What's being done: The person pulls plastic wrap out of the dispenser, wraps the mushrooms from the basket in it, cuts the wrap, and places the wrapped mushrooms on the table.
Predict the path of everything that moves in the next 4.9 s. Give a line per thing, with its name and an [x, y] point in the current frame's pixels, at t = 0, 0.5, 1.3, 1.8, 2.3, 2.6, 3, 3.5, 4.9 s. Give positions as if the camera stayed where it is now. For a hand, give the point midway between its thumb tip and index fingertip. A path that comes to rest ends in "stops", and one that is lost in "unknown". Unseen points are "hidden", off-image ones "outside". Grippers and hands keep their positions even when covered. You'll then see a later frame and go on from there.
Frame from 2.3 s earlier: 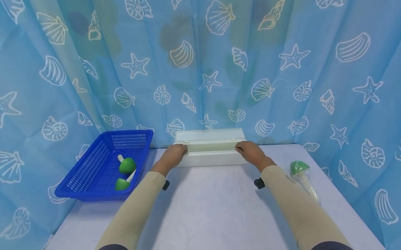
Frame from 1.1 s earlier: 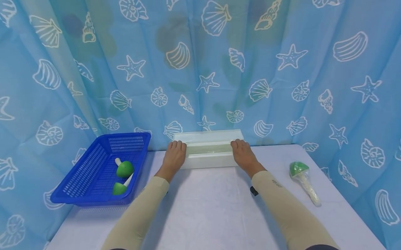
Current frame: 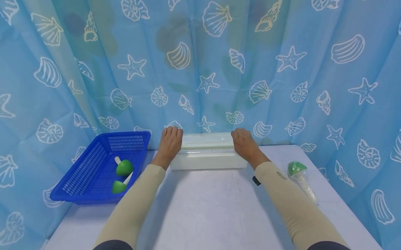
white plastic wrap dispenser: [209, 156] [207, 157] [207, 166] [204, 153] stops
clear plastic wrap: [208, 147] [207, 147] [207, 166] [205, 156] [204, 145] [204, 142] [204, 139] [204, 136] [202, 130]
left hand: [182, 134] [181, 133] [189, 159] [188, 148] [179, 137] [179, 131] [179, 121] [180, 117] [175, 102]
right hand: [238, 135] [236, 135] [234, 172] [228, 161] [232, 137] [233, 131] [234, 125] [233, 123] [231, 108]

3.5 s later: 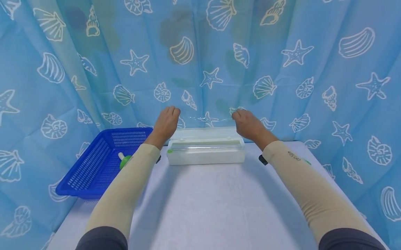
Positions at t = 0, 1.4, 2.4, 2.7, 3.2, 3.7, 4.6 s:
white plastic wrap dispenser: [206, 151] [206, 151] [206, 152] [206, 153] [207, 153] [206, 159] [206, 163]
clear plastic wrap: [206, 133] [204, 127] [205, 124] [204, 125] [205, 126] [204, 138] [204, 144]
left hand: [182, 114] [177, 99] [176, 93] [173, 93] [172, 98] [169, 118] [172, 122]
right hand: [236, 121] [234, 105] [235, 99] [237, 99] [238, 104] [241, 126] [238, 127]

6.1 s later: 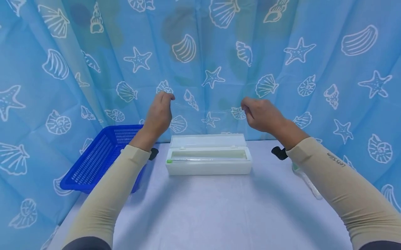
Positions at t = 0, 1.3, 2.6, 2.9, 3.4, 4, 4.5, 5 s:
white plastic wrap dispenser: [209, 159] [209, 155] [208, 160] [208, 160] [208, 160] [209, 161] [210, 151] [210, 150]
clear plastic wrap: [208, 133] [206, 117] [207, 197] [205, 196] [209, 190] stops
left hand: [177, 100] [168, 89] [180, 239] [182, 249] [177, 217] [171, 158] [177, 149] [177, 171]
right hand: [244, 109] [247, 95] [250, 231] [246, 240] [249, 233] [252, 162] [249, 153] [245, 178]

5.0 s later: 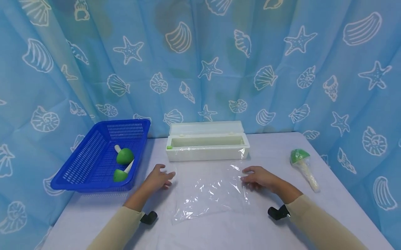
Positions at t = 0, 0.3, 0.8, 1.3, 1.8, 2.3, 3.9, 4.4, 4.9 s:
left hand: [174, 167] [179, 187] [176, 202] [175, 205] [172, 205] [162, 186] [127, 147] [126, 152] [126, 151]
right hand: [243, 173] [246, 195] [253, 209] [255, 212] [255, 212] [254, 191] [245, 139] stops

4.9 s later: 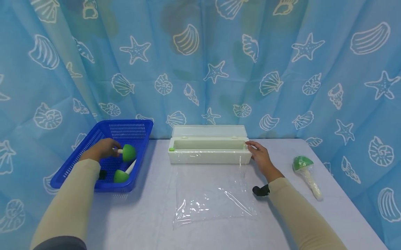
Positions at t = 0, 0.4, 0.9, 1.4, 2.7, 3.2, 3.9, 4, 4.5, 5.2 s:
green-capped toy mushroom: [126, 153] [127, 145] [132, 136] [152, 138] [212, 175] [227, 196] [227, 202] [227, 202] stops
left hand: [128, 151] [128, 146] [133, 139] [152, 142] [207, 176] [221, 196] [222, 203] [222, 202] [209, 208] [202, 220]
right hand: [248, 143] [248, 143] [248, 143] [248, 143] [249, 143] [249, 143] [249, 143] [250, 144] [249, 182] [247, 216]

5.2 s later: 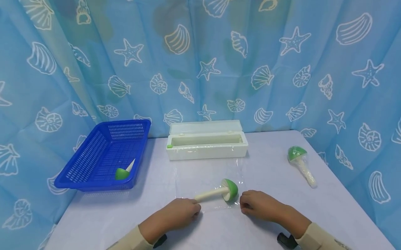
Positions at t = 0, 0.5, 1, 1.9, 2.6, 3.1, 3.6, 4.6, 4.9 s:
clear plastic wrap: [210, 182] [209, 182] [210, 182] [210, 178] [210, 174] [209, 170] [208, 169] [208, 165] [208, 165]
green-capped toy mushroom: [221, 192] [221, 192] [221, 192] [221, 190] [220, 187] [218, 181] [218, 177] [217, 174] [216, 172]
left hand: [200, 212] [197, 211] [193, 207] [201, 196] [198, 191] [194, 178] [195, 176] [196, 180] [195, 174]
right hand: [243, 207] [243, 205] [244, 200] [245, 196] [239, 180] [236, 171] [233, 169] [234, 173] [234, 168]

